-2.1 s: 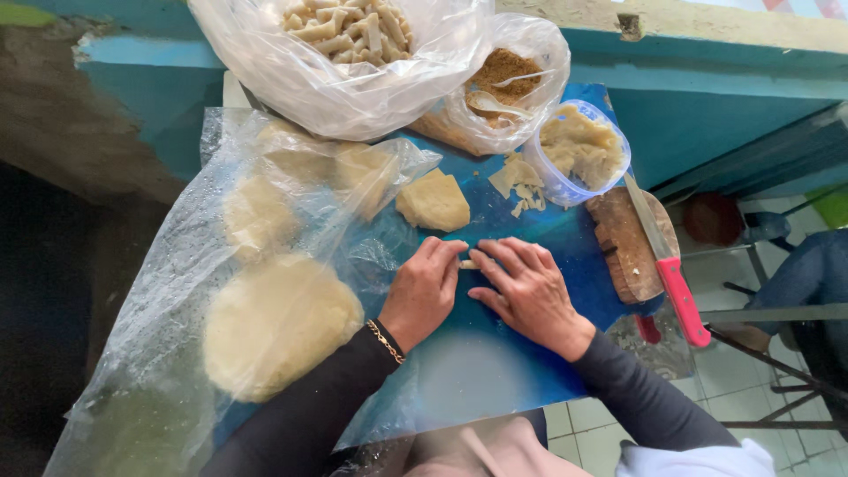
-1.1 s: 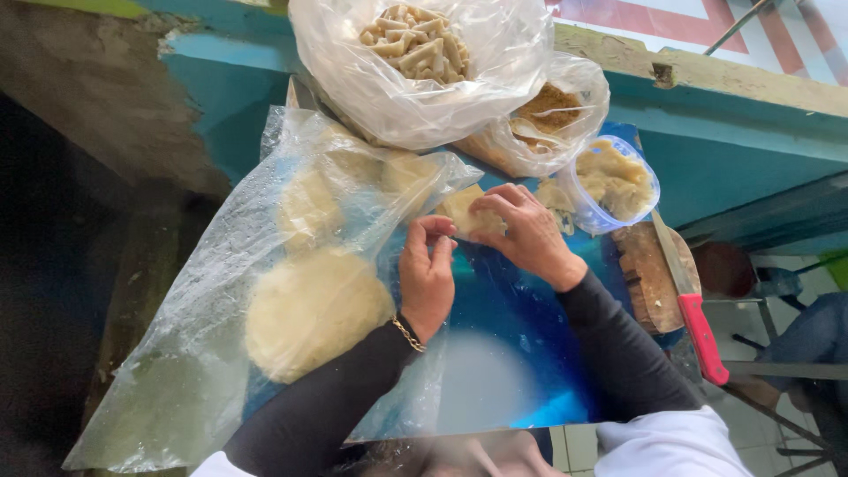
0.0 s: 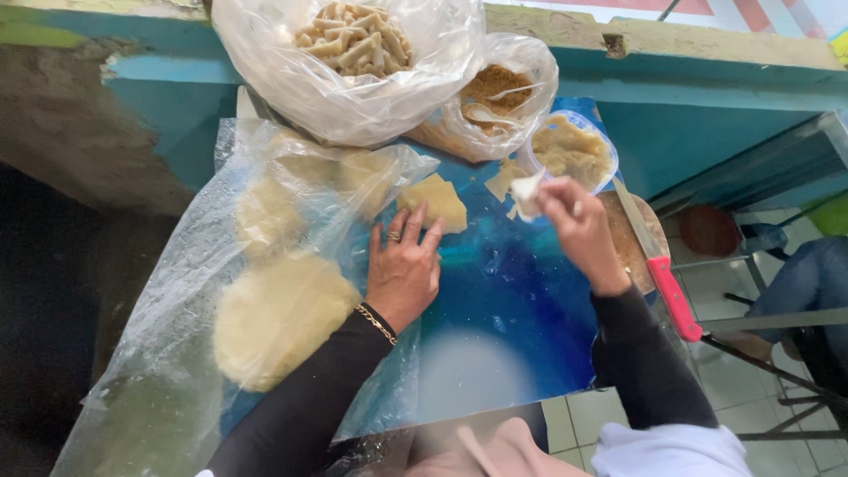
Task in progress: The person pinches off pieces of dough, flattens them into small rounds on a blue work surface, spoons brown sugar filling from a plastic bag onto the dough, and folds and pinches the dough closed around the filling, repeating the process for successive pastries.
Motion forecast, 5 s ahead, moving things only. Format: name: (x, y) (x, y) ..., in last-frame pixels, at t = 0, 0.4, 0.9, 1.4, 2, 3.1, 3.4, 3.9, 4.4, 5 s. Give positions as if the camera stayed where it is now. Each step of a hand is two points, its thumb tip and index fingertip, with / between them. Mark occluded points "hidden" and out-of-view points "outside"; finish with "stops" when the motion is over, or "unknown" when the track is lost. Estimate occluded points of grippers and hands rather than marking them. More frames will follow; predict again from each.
thin pale pastry wrapper: (526, 193) (494, 286) (502, 279) (493, 292) (499, 299) stops
left hand: (432, 257)/(438, 223) (465, 297)/(481, 278) (484, 294)/(485, 289) (460, 309)/(464, 306) (467, 321)/(467, 312) (467, 311)/(464, 308) (469, 312)/(471, 303) (466, 315)/(466, 307) (467, 316)/(470, 308) (463, 325)/(466, 315)
right hand: (539, 203)/(533, 196) (511, 326)/(493, 302) (519, 291)/(512, 282) (522, 320)/(505, 301) (540, 136)/(535, 118) (547, 210)/(572, 193) (545, 273)/(517, 253) (530, 274)/(492, 250) (575, 237)/(574, 209) (612, 237)/(595, 207)

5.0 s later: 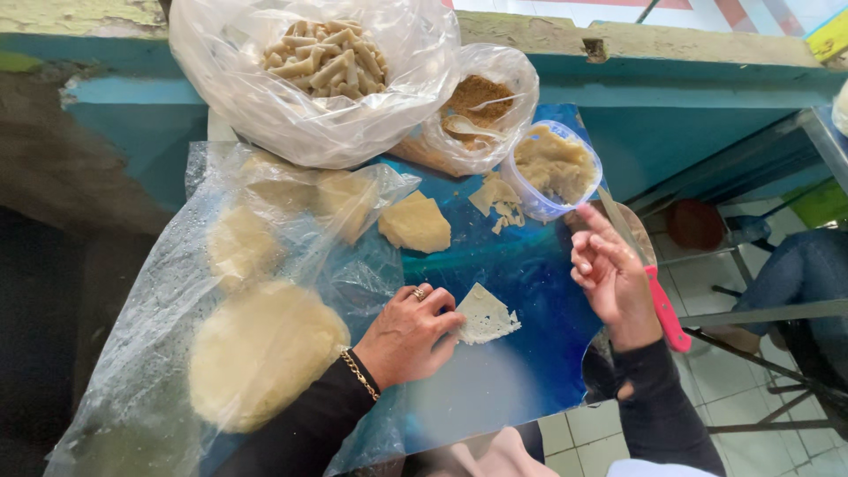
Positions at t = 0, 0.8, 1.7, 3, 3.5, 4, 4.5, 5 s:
small white spoon: (465, 126) (465, 126) (465, 126) (463, 126) (485, 134) (509, 143) (494, 303) (487, 308)
left hand: (452, 337)/(455, 326) (450, 339)/(455, 326) (450, 344)/(456, 326) (447, 346)/(454, 330) (447, 349)/(454, 332) (448, 335)/(454, 320) (449, 334)/(471, 306) (452, 341)/(479, 310)
right hand: (599, 240)/(582, 210) (585, 259)/(556, 224) (574, 222)/(591, 190) (476, 128)/(486, 124) (476, 140)/(466, 140) (528, 147)/(521, 144) (509, 300)/(505, 293) (517, 311)/(502, 296)

